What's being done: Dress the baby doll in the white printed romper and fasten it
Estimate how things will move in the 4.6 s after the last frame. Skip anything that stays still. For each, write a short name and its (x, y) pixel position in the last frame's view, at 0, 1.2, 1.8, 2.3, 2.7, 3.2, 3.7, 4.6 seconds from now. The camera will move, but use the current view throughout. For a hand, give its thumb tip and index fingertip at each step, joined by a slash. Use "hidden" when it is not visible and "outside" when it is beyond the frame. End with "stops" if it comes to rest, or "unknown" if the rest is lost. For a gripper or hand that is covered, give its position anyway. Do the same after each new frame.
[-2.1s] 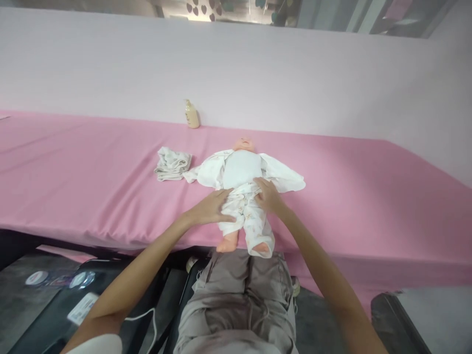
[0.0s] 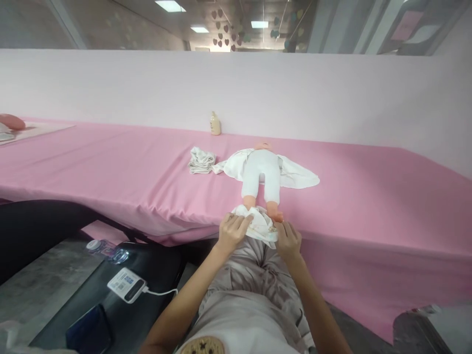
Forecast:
white printed baby pants: (257, 224) (243, 269) (245, 262) (258, 269) (237, 292) (239, 287) (255, 294) (242, 283)
left hand: (247, 223)/(252, 219) (230, 257)/(229, 240) (198, 233)/(197, 232) (222, 250)/(216, 253) (242, 273)/(227, 279) (245, 273)/(240, 278) unknown
right hand: (275, 224)/(272, 230) (265, 284)/(259, 262) (293, 260)/(291, 261) (284, 250)/(291, 260) (236, 325)/(245, 309) (239, 314)/(236, 292) (259, 296)/(253, 293) unknown

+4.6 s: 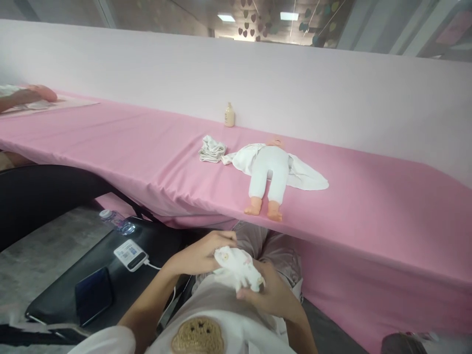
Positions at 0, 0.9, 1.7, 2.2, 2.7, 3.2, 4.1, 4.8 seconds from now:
white printed baby pants: (237, 268) (230, 280) (248, 261) (245, 237) (249, 242) (230, 253) (232, 275) (241, 265)
left hand: (238, 263)/(230, 266) (219, 293)/(232, 274) (218, 251)/(203, 249) (233, 204)/(225, 195) (228, 223)/(213, 225) (229, 226)/(221, 222) (236, 272)/(236, 269) (239, 271)/(236, 265)

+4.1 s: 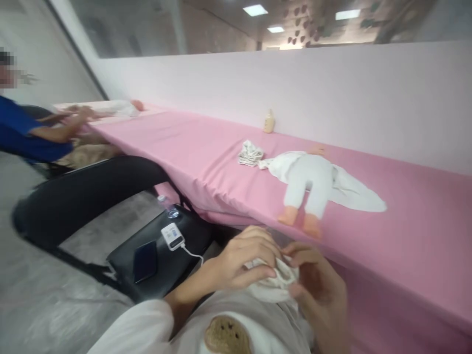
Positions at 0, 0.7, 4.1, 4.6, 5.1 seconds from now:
white printed baby pants: (273, 279) (279, 273) (312, 280) (273, 226) (237, 171)
left hand: (278, 277)/(277, 275) (281, 278)/(279, 271) (293, 259)/(308, 281) (268, 228)/(272, 209) (235, 173)/(234, 158)
right hand: (284, 284)/(290, 270) (290, 264)/(289, 259) (356, 305)/(344, 271) outside/(313, 316) (361, 304)/(348, 274)

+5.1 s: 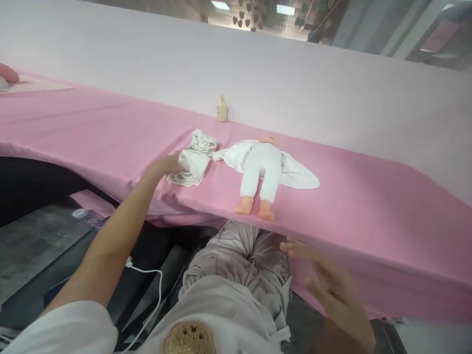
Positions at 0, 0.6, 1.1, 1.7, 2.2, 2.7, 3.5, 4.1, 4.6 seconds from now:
white long-sleeved baby top: (292, 172) (284, 165) (240, 157) (237, 157) (242, 159) (242, 159) (246, 167) (297, 172) (297, 173)
left hand: (186, 170)/(182, 153) (235, 158)/(238, 150) (233, 158)/(235, 149) (233, 154)/(235, 151) (233, 151)/(232, 151) (221, 144)/(218, 145) (244, 163)/(246, 163) (260, 160)/(263, 167) (264, 167)/(262, 161)
right hand: (300, 279)/(290, 256) (248, 158)/(252, 154) (244, 154)/(245, 146) (246, 152)/(247, 146) (250, 153)/(249, 147) (260, 145)/(261, 137) (250, 148)/(251, 140) (276, 155)/(277, 156) (284, 171)/(286, 165)

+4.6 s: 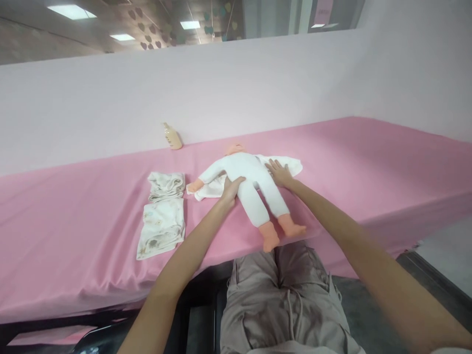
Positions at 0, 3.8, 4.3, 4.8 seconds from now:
baby doll: (250, 175) (210, 168) stops
white long-sleeved baby top: (280, 166) (365, 318) (300, 350) outside
left hand: (246, 178)/(241, 172) (301, 278)/(307, 252) (268, 307)/(275, 281) outside

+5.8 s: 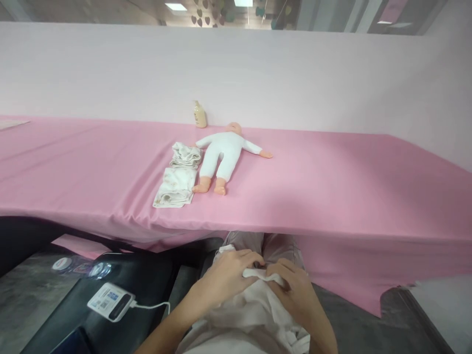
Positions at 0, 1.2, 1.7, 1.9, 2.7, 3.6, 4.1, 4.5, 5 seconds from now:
white long-sleeved baby top: (254, 300) (257, 284) (247, 302) (252, 304) (253, 270) (258, 252) (306, 300) (280, 327) (269, 260)
left hand: (254, 277)/(265, 268) (253, 258)/(249, 261) (234, 285)/(208, 273) (219, 270)/(196, 269) (228, 248)/(229, 244) (228, 240)/(230, 241) (226, 252)/(233, 255) (223, 338)/(204, 336) (253, 236)/(257, 233)
right hand: (269, 277)/(268, 282) (285, 265)/(279, 259) (281, 311)/(295, 307) unknown

